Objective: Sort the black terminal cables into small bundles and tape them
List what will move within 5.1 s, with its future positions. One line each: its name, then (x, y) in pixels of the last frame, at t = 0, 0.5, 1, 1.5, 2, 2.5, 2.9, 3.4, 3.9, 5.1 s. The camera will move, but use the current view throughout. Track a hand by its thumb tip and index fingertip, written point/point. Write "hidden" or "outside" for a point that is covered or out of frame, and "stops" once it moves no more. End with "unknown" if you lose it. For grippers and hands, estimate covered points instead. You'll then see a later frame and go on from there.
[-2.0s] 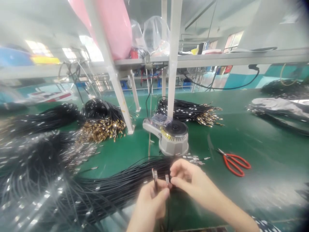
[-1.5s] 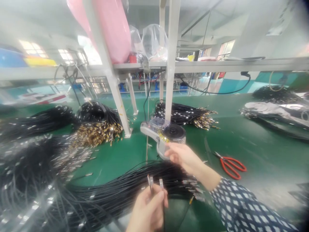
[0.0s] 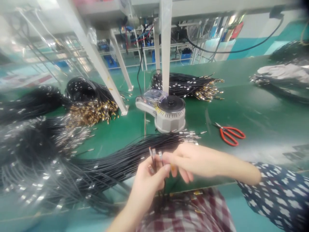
black cable with metal terminal: (161, 159) (164, 181) (167, 163) (169, 165) (169, 165) (165, 182) (165, 182) (167, 180) (167, 180) (189, 171)
black cable with metal terminal: (154, 158) (151, 159) (153, 163) (155, 164) (155, 165) (152, 163) (153, 160) (158, 161) (156, 162) (163, 158)
black cable with metal terminal: (151, 155) (147, 157) (150, 161) (150, 161) (151, 162) (149, 161) (150, 158) (154, 159) (152, 159) (161, 158)
small yellow tape piece: (173, 169) (172, 167) (171, 165) (170, 163) (170, 164) (168, 161) (165, 160) (167, 162) (167, 164) (191, 172)
small yellow tape piece: hidden (181, 149) (183, 143) (182, 143) (181, 143) (181, 142) (182, 141) (184, 142) (183, 142) (188, 146)
left hand: (171, 163)/(165, 166) (167, 162)/(162, 168) (170, 165)/(166, 159) (170, 167)/(167, 160) (170, 168)/(167, 161) (164, 161)/(166, 161) (168, 165)/(161, 166) (168, 164)/(167, 170) (169, 165)/(165, 170) (170, 163)/(172, 163)
right hand: (162, 155)/(182, 182) (168, 164)/(170, 155) (171, 164)/(176, 155) (171, 165)/(176, 157) (171, 164)/(175, 156) (168, 166)/(175, 155) (169, 162)/(176, 152) (169, 161)/(178, 152) (168, 161)/(178, 151) (186, 166)/(185, 157)

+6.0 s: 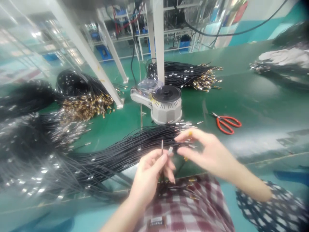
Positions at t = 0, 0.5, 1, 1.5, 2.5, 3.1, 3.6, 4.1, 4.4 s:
black cable with metal terminal: (169, 155) (169, 162) (161, 171) (161, 172) (160, 168) (161, 157) stops
black cable with metal terminal: (162, 149) (142, 159) (150, 150) (152, 153) (147, 149) (147, 153) stops
small yellow tape piece: (190, 133) (179, 136) (176, 154) (173, 153) (166, 151) (164, 155) stops
left hand: (169, 153)/(173, 156) (159, 161)/(157, 152) (163, 152)/(161, 153) (170, 159)/(166, 161) (162, 152)/(159, 149) (165, 157)/(161, 149) (166, 157)/(162, 151) stops
right hand: (179, 150)/(180, 144) (173, 152)/(176, 151) (180, 166)/(179, 166) (177, 172)/(176, 175) (166, 151)/(172, 141) (164, 156)/(173, 147) (163, 155)/(173, 147) (163, 155)/(174, 149) (163, 154)/(174, 150)

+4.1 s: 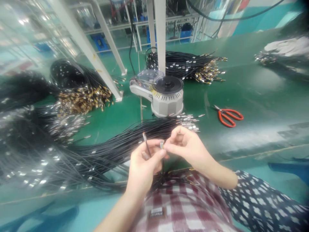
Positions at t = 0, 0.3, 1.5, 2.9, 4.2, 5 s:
left hand: (166, 149)/(162, 144) (165, 148)/(163, 144) (166, 151)/(160, 153) (164, 152)/(159, 145) (159, 144)/(161, 146) (163, 147)/(159, 154)

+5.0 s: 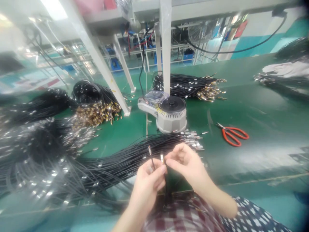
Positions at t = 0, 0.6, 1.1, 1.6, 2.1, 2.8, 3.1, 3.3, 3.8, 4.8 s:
black cable with metal terminal: (163, 162) (166, 165) (168, 172) (187, 175) hidden hidden hidden hidden hidden hidden
black cable with metal terminal: hidden hidden hidden (163, 160) (165, 161) (171, 169) (171, 164) (171, 163) (167, 163) (160, 161)
black cable with metal terminal: (153, 160) (154, 160) (154, 164) (163, 164) (165, 161) (168, 163) (165, 163) (166, 163) (162, 162) (156, 162)
small yellow tape piece: (164, 161) (165, 163) (168, 171) (194, 168) hidden hidden hidden hidden hidden hidden
left hand: (167, 165)/(163, 171) (168, 165)/(166, 171) (171, 174)/(167, 178) (174, 174)/(175, 166) (170, 169)/(172, 171) (176, 175)/(178, 175) (173, 168)/(174, 173) (174, 169)/(174, 174) (170, 167)/(171, 173) (162, 164)/(164, 170)
right hand: (166, 160)/(175, 155) (165, 161)/(179, 158) (167, 167)/(175, 156) (185, 143)/(186, 142) (170, 165)/(171, 167) (167, 161)/(171, 165) (174, 148)/(170, 152) (170, 149)/(168, 154) (157, 115)/(155, 115) (147, 114)/(141, 124)

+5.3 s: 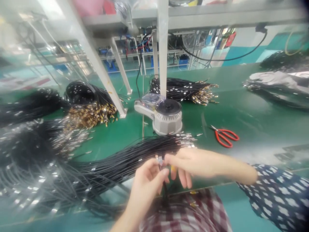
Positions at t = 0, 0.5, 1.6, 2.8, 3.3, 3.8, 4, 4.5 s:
black cable with metal terminal: (161, 164) (157, 168) (166, 167) (165, 168) (163, 179) (162, 165) stops
black cable with metal terminal: (158, 162) (154, 164) (147, 170) (147, 170) (144, 167) (148, 167) stops
small yellow tape piece: (173, 169) hidden (166, 151) (166, 166) (165, 164) stops
small yellow tape piece: (168, 135) (179, 150) (183, 142) (180, 149) (180, 147) stops
left hand: (169, 167)/(166, 166) (166, 166)/(163, 172) (169, 168)/(165, 171) (167, 169)/(166, 165) (162, 162)/(163, 165) (168, 171)/(159, 170) (166, 168)/(160, 172) (166, 166)/(164, 173)
right hand: (164, 155)/(174, 185) (167, 156)/(165, 156) (168, 156)/(172, 147) (168, 167)/(171, 158) (167, 165)/(172, 156) (165, 166)/(171, 155) (165, 164)/(171, 155) (165, 162)/(175, 155)

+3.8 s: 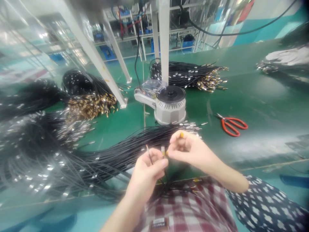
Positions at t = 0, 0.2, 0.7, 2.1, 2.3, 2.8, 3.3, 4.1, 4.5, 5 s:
black cable with metal terminal: (164, 155) (163, 155) (166, 155) (179, 176) (179, 176) hidden hidden hidden hidden hidden
black cable with metal terminal: (150, 156) (149, 156) (151, 156) (151, 160) (151, 162) (147, 158) (162, 169) (162, 162) (163, 163) (161, 167)
small yellow tape piece: (182, 135) (182, 134) (183, 135) hidden hidden hidden (173, 144) (165, 153) stops
left hand: (169, 160)/(161, 159) (168, 158)/(162, 161) (167, 156)/(166, 161) (172, 159)/(170, 153) (174, 160)/(172, 162) (166, 153)/(163, 158) (160, 153)/(166, 158) (166, 160)/(163, 148) (166, 160)/(163, 149) (164, 156)/(163, 151)
right hand: (167, 155)/(173, 144) (167, 154)/(174, 144) (167, 151)/(177, 144) (180, 179)/(173, 177) (181, 180)/(172, 178) (167, 168)/(167, 138) (172, 147)/(178, 139) (164, 156)/(169, 147) stops

